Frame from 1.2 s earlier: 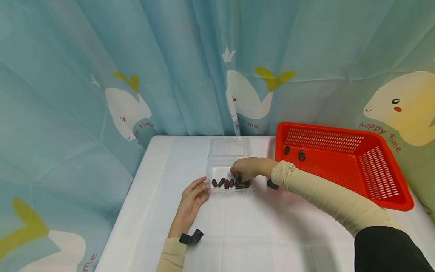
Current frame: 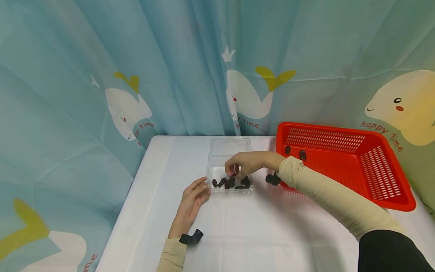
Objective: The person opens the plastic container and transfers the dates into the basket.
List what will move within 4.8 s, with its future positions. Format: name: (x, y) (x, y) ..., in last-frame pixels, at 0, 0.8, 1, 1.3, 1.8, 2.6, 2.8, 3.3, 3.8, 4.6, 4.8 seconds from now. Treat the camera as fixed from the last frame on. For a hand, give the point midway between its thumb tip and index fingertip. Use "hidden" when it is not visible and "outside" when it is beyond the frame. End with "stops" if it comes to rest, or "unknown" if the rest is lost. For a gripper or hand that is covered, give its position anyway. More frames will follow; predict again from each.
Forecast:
dark brown date: (233, 177) (246, 159) (254, 156) (268, 154) (293, 149) (309, 152) stops
right hand: (234, 179) (250, 160) (259, 157) (273, 156) (298, 151) (315, 154) stops

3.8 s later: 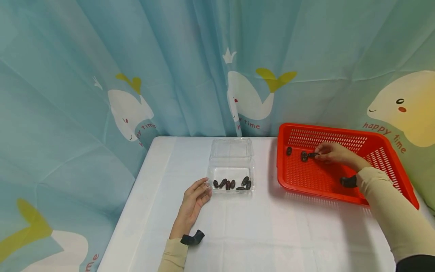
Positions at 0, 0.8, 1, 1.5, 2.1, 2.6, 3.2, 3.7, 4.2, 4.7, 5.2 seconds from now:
right hand: (316, 157) (317, 159) (317, 157) (308, 151) (290, 146) (264, 158) (247, 168) (240, 176) (240, 182) (245, 184) (245, 185)

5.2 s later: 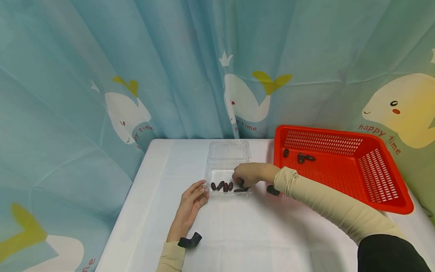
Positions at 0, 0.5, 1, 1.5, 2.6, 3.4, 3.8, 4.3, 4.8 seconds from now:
dark brown date: (241, 183) (242, 183) (239, 182) (235, 174) (237, 153) (263, 144) (292, 142) (315, 145) (321, 155)
right hand: (242, 187) (243, 184) (242, 183) (234, 177) (237, 151) (269, 140) (301, 139) (322, 142) (325, 151)

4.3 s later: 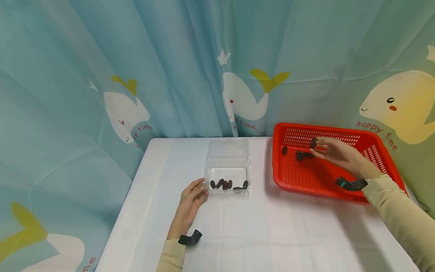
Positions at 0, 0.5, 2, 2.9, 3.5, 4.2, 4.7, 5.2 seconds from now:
dark brown date: (313, 143) (319, 152) (315, 158) stops
right hand: (320, 140) (323, 149) (321, 154) (300, 140) (278, 137) (252, 153) (240, 170) (232, 183)

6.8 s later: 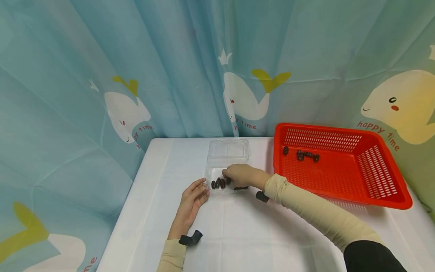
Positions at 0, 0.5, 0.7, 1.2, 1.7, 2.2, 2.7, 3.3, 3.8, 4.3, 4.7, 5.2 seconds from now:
reddish-brown date: (228, 181) (229, 182) (230, 182) (231, 177) (232, 163) (240, 150) (259, 146) (291, 144) (314, 147) (322, 152) (325, 157) (325, 158)
right hand: (231, 183) (232, 184) (232, 185) (234, 179) (234, 168) (241, 154) (259, 151) (293, 148) (316, 151) (325, 156) (329, 160) (329, 160)

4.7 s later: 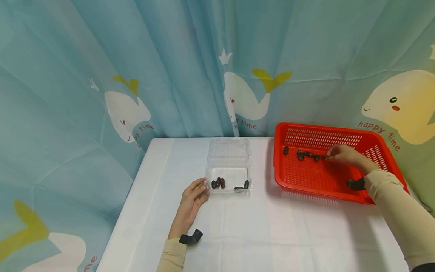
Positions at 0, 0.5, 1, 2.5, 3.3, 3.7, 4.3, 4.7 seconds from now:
right hand: (329, 160) (330, 160) (331, 158) (278, 148) (241, 174) (237, 180) (236, 189) (237, 190)

